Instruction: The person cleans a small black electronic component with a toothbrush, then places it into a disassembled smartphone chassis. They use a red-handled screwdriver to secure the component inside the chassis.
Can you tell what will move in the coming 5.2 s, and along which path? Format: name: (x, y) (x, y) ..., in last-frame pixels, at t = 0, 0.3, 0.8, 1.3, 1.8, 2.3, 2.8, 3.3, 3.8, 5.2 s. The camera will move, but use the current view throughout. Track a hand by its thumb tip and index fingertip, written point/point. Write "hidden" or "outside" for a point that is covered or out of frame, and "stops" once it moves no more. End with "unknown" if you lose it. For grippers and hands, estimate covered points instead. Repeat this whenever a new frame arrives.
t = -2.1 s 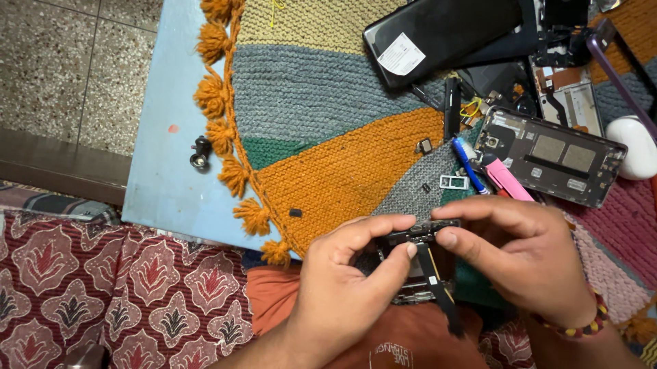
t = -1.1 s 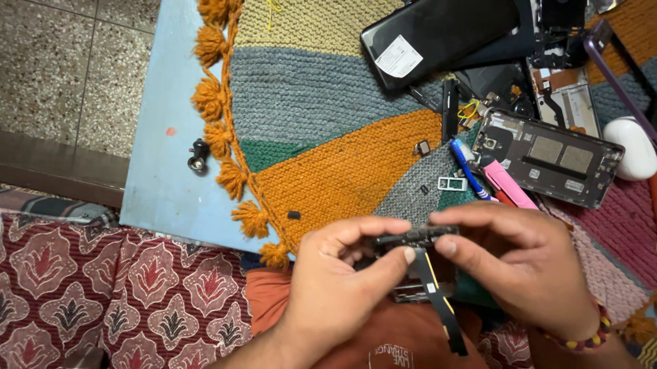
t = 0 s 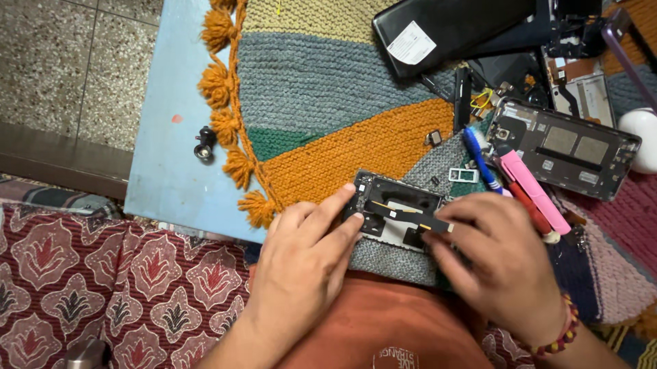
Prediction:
disassembled smartphone chassis: (409, 214) (399, 212) (401, 219) (395, 217) (392, 211) (393, 216) (404, 214) (403, 217) (397, 222) (379, 224)
black component with ribbon cable: (402, 214) (392, 212) (348, 202) (332, 193) (337, 197) (390, 210) (413, 201) (411, 209) (411, 224) (398, 232)
left hand: (353, 244)/(357, 217) (362, 244)/(362, 217) (367, 247)/(371, 215) (366, 245)/(364, 194) (362, 245)/(353, 187) (364, 242)/(315, 171) (367, 243)/(368, 214) (360, 246)/(368, 206) (359, 262)/(362, 226) (350, 259)/(352, 182)
right hand: (430, 242)/(434, 227) (413, 234)/(397, 207) (381, 207)/(395, 197) (401, 225)/(393, 203) (397, 232)/(379, 214) (401, 221)/(394, 196) (401, 216)/(404, 193) (402, 221)/(404, 198) (397, 237)/(404, 216) (376, 244)/(384, 223)

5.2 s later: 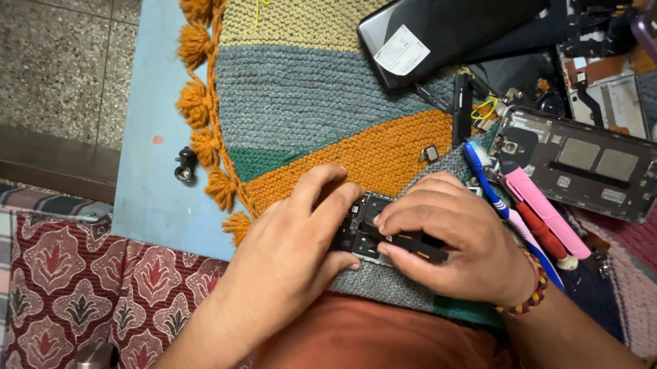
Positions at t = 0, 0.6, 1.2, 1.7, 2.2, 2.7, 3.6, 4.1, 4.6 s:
disassembled smartphone chassis: (385, 232) (392, 224) (415, 220) stops
black component with ribbon cable: (402, 242) (397, 234) (400, 229) (400, 229) (400, 229) (400, 229) (401, 232) (401, 225) (395, 223)
red-handled screwdriver: (536, 223) (536, 223) (536, 223) (536, 223) (533, 217) (505, 243) (411, 229) (414, 217) (414, 215)
left hand: (356, 266)/(356, 189) (357, 257)/(356, 182) (360, 246)/(360, 174) (359, 247)/(360, 174) (358, 251)/(357, 177) (357, 251)/(359, 178) (359, 255)/(358, 180) (356, 253)/(358, 177) (359, 254)/(358, 190)
right hand: (382, 251)/(390, 231) (382, 201)/(382, 180) (527, 159)/(531, 146) (540, 208)/(557, 187) (539, 232)/(549, 208) (523, 265)/(528, 243) (428, 258)/(436, 240) (423, 240)/(435, 237) (428, 242)/(433, 229)

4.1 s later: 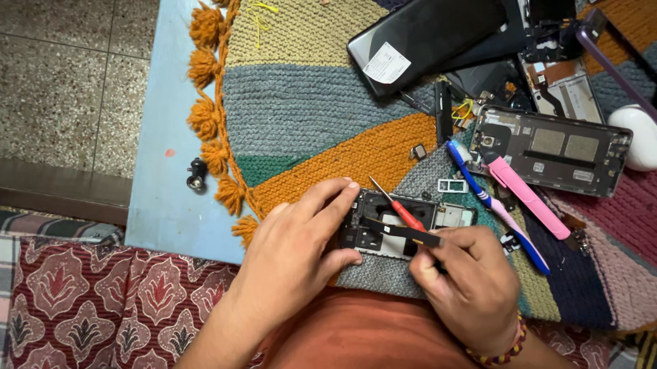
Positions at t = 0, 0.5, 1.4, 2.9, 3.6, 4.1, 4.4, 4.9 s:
disassembled smartphone chassis: (404, 228) (407, 229) (411, 223) (391, 221) (395, 222) (409, 228) (407, 229) (397, 232)
black component with ribbon cable: (396, 231) (391, 229) (404, 222) (354, 197) (399, 225) (401, 225) (399, 221) (390, 224)
red-handled screwdriver: (408, 216) (408, 215) (419, 205) (399, 204) stops
left hand: (355, 261)/(353, 187) (358, 262)/(353, 199) (364, 257)/(362, 195) (370, 220)/(363, 225) (368, 239)/(374, 195) (383, 240)/(376, 195) (384, 238)/(376, 199) (380, 242)/(372, 200)
right hand: (419, 245)/(430, 240) (424, 246)/(427, 233) (439, 239)/(449, 225) (410, 243)/(380, 222) (411, 248)/(386, 230) (416, 256)/(403, 252) (429, 243)/(415, 226) (415, 253)/(397, 226)

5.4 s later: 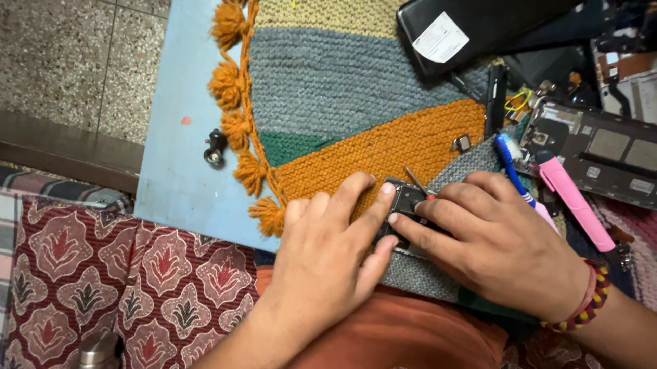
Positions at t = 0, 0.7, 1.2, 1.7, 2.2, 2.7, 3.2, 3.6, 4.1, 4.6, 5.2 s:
left hand: (393, 245)/(389, 189) (385, 254)/(389, 221) (384, 251)/(387, 221) (382, 247)/(384, 217) (389, 247)/(393, 215) stops
right hand: (433, 248)/(396, 216) (443, 252)/(406, 220) (437, 253)/(405, 216) (435, 251)/(400, 212) (438, 250)/(407, 213) (440, 250)/(405, 211) (440, 250)/(408, 212) (436, 254)/(403, 211) (436, 251)/(412, 222) (443, 255)/(410, 222) (435, 253)/(404, 219)

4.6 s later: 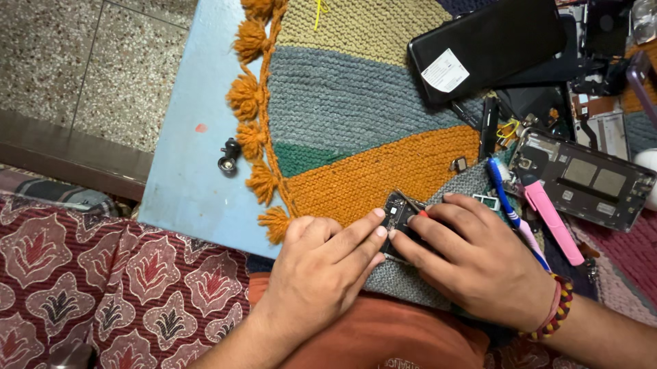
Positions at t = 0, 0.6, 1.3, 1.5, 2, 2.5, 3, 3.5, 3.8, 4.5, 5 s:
disassembled smartphone chassis: (401, 225) (400, 224) (427, 239) stops
red-handled screwdriver: (422, 213) (422, 213) (457, 216) (468, 216) (517, 176) (525, 173) stops
left hand: (378, 260)/(383, 230) (376, 260)/(379, 229) (366, 263)/(368, 230) (365, 265)/(369, 226) (370, 267)/(373, 224) (382, 269)/(383, 226) (387, 269)/(390, 226) (388, 271)/(390, 226) stops
right hand: (423, 266)/(394, 234) (417, 264)/(388, 231) (434, 240)/(437, 213) (477, 225)/(489, 198) (447, 215)/(447, 190) (428, 226)/(407, 197) (434, 228)/(416, 198) (422, 206)/(422, 194) (422, 209)/(425, 193) (416, 202)/(419, 193) (426, 200)/(420, 194)

